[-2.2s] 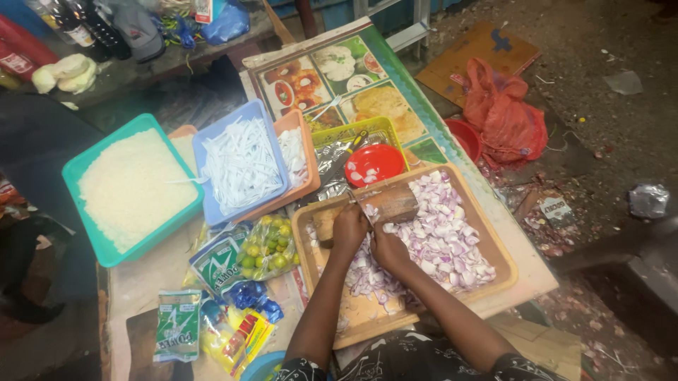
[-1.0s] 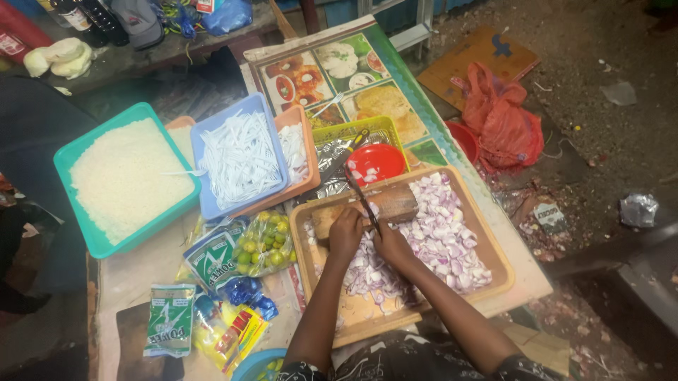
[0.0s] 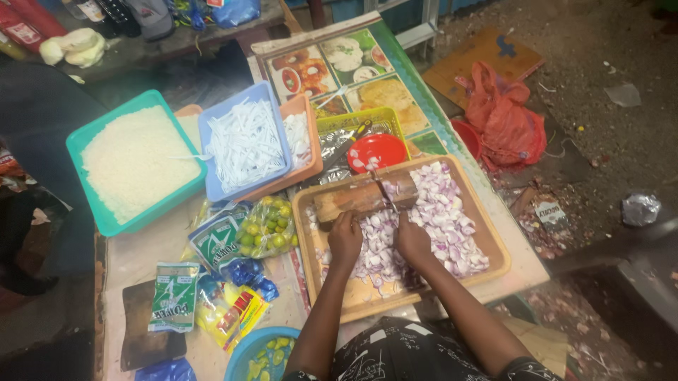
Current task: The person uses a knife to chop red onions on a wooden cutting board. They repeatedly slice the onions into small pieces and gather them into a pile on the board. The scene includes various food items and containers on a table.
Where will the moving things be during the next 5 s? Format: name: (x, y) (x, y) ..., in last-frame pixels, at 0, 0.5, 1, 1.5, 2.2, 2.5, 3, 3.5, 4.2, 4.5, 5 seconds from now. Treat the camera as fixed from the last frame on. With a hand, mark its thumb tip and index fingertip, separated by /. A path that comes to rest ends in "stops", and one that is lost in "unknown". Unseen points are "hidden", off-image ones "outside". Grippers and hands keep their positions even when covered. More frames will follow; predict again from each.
kitchen knife: (387, 197) (417, 198) (465, 196) (452, 193) (471, 203) (463, 237) (458, 212) (459, 185) (466, 196) (442, 200) (462, 184)
pile of chopped red onions: (424, 228) (424, 228) (424, 228) (436, 188) (449, 186) (439, 197) (424, 204) (419, 212) (421, 215) (420, 226) (422, 224)
left hand: (355, 221)/(357, 213) (366, 230)/(368, 223) (430, 236)/(433, 221) (439, 232)/(443, 209) (406, 239)/(401, 223) (436, 250)/(431, 230) (438, 266)/(440, 248) (448, 275)/(451, 257) stops
right hand: (398, 229)/(403, 220) (421, 232)/(427, 226) (461, 226)/(462, 230) (472, 222)/(471, 213) (507, 232)/(499, 226) (490, 255)/(487, 250) (484, 234)/(479, 225) (487, 205)/(487, 203) (499, 220)/(500, 213) (469, 214)/(471, 212) (493, 197)/(490, 192)

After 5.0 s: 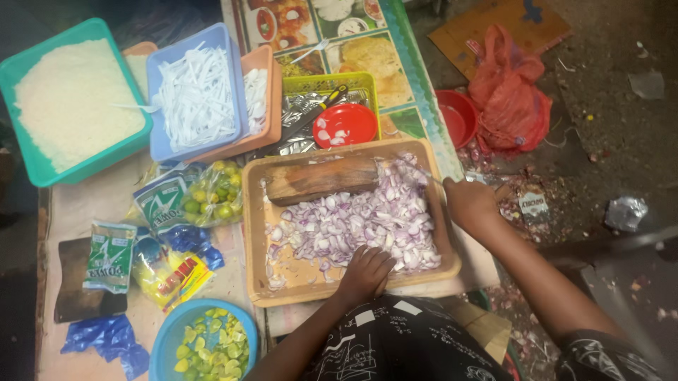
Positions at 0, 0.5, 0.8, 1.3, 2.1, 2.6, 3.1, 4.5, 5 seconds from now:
kitchen knife: (428, 176) (421, 218) (426, 189) (427, 190) hidden hidden hidden (392, 227) (416, 234)
pile of chopped red onions: (366, 222) (362, 227) (368, 228) (363, 230) (337, 234) (321, 244) (321, 244) (362, 239) (355, 237)
left hand: (388, 273)/(394, 258) (390, 272)/(394, 257) (394, 277)/(395, 267) (387, 274)/(386, 260) (371, 272)/(368, 268) (330, 266)/(324, 255) (346, 275)/(343, 270) (348, 272)/(337, 255) (346, 272)/(338, 254)
right hand: (456, 195)/(456, 188) (453, 234)/(457, 222) (450, 200)/(452, 184) (450, 211)/(455, 201) (383, 179)/(371, 176) (333, 225)/(318, 222) unknown

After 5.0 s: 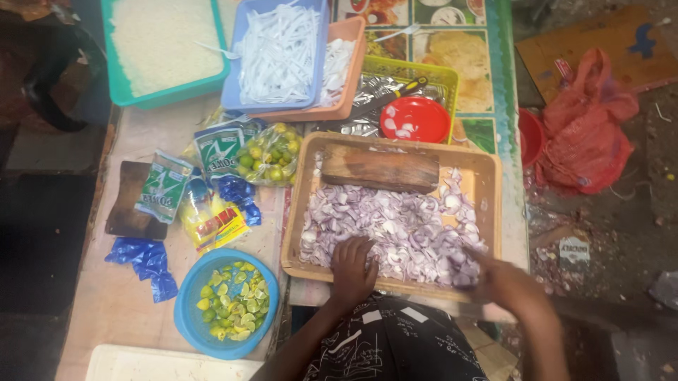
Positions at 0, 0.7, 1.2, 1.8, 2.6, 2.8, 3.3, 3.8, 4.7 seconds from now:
kitchen knife: (453, 246) (485, 245) (474, 249) (458, 213) (430, 192) (429, 192) (428, 191) (420, 176) (415, 172)
red onion chunk: hidden hidden (402, 209) (405, 165) (411, 165) stops
left hand: (373, 260)/(370, 241) (392, 235)/(393, 221) (401, 231)/(403, 217) (405, 164)/(411, 155) (410, 169)/(412, 162) stops
right hand: (474, 291)/(465, 252) (505, 309)/(501, 272) (495, 312)/(498, 277) (469, 274)/(476, 244) (435, 238)/(443, 216) (435, 239)/(443, 219) (433, 246)/(442, 221) (424, 224)/(433, 211) (419, 217)/(427, 208)

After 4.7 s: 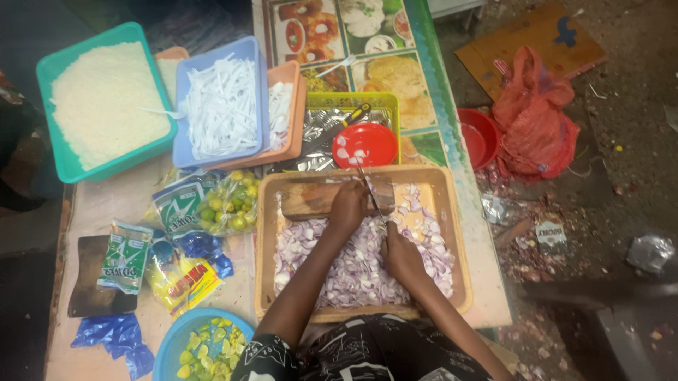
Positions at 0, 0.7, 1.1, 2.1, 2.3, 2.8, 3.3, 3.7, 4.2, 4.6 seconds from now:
kitchen knife: (372, 197) (371, 192) (373, 196) (372, 195) (365, 193) (374, 197) (365, 204) (364, 193) (387, 185) (374, 245)
left hand: (364, 196)/(367, 192) (359, 195)/(357, 192) (362, 197)/(359, 191) (342, 209)/(340, 205) (316, 233)/(311, 225) (269, 262)/(245, 253) (272, 268)/(249, 260) (272, 259)/(253, 253) (270, 259)/(254, 254) (312, 228)/(293, 203)
right hand: (384, 240)/(390, 229) (386, 234)/(391, 225) (387, 240)/(393, 228) (388, 235)/(391, 221) (385, 229)/(387, 211) (386, 235)/(387, 220) (384, 248)/(389, 237) (382, 241)/(387, 232) (401, 231)/(405, 224) (397, 267)/(395, 253)

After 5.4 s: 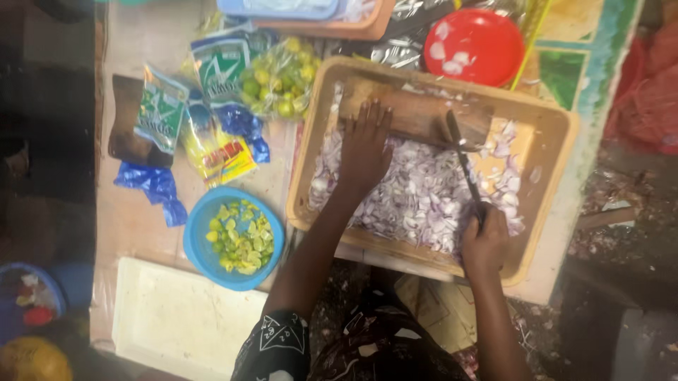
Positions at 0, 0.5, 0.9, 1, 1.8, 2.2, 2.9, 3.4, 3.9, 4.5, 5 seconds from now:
kitchen knife: (465, 162) (464, 157) (460, 196) (469, 191) (535, 215) (567, 110) (519, 139) (561, 65) (519, 80) (524, 121) (513, 82)
wooden cutting block: (421, 116) (421, 116) (421, 116) (421, 116) (434, 137) (431, 142) (430, 189) (457, 119) (456, 134) (449, 184) (451, 141)
pile of chopped red onions: (415, 193) (415, 193) (415, 193) (415, 193) (426, 215) (419, 212) stops
left hand: (392, 152)/(389, 112) (375, 139)/(381, 106) (368, 177)/(378, 139) (373, 177)/(385, 138) (386, 156)/(406, 124) (397, 153)/(402, 104) (404, 206)/(407, 172) (418, 141)/(436, 93) (415, 142)/(434, 100) (404, 183)/(423, 154) (405, 153)/(419, 125)
right hand: (477, 222)/(486, 208) (469, 211)/(473, 203) (470, 248)/(477, 236) (476, 251)/(484, 238) (534, 267)/(549, 262) (527, 160)/(523, 169) (498, 197)/(509, 186) (530, 130)/(534, 124) (519, 133)/(522, 128) (520, 184)/(524, 175) (522, 144)/(525, 130)

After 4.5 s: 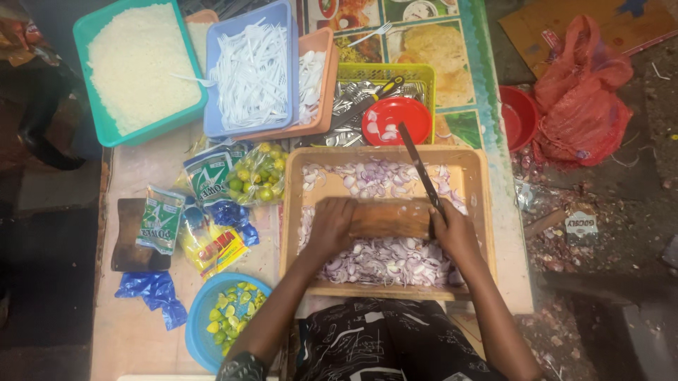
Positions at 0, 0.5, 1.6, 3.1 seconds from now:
kitchen knife: (420, 167) (407, 145) (466, 227) (353, 261)
wooden cutting block: (379, 219) (377, 190) (386, 194) (361, 196)
pile of chopped red onions: (383, 257) (383, 257) (391, 248) (376, 243)
left hand: (351, 227)/(356, 202) (351, 207)/(354, 185) (362, 210)/(363, 183) (340, 208)/(346, 179)
right hand: (432, 210)/(435, 203) (427, 183)/(428, 173) (491, 258)/(494, 249) (374, 295)/(385, 290)

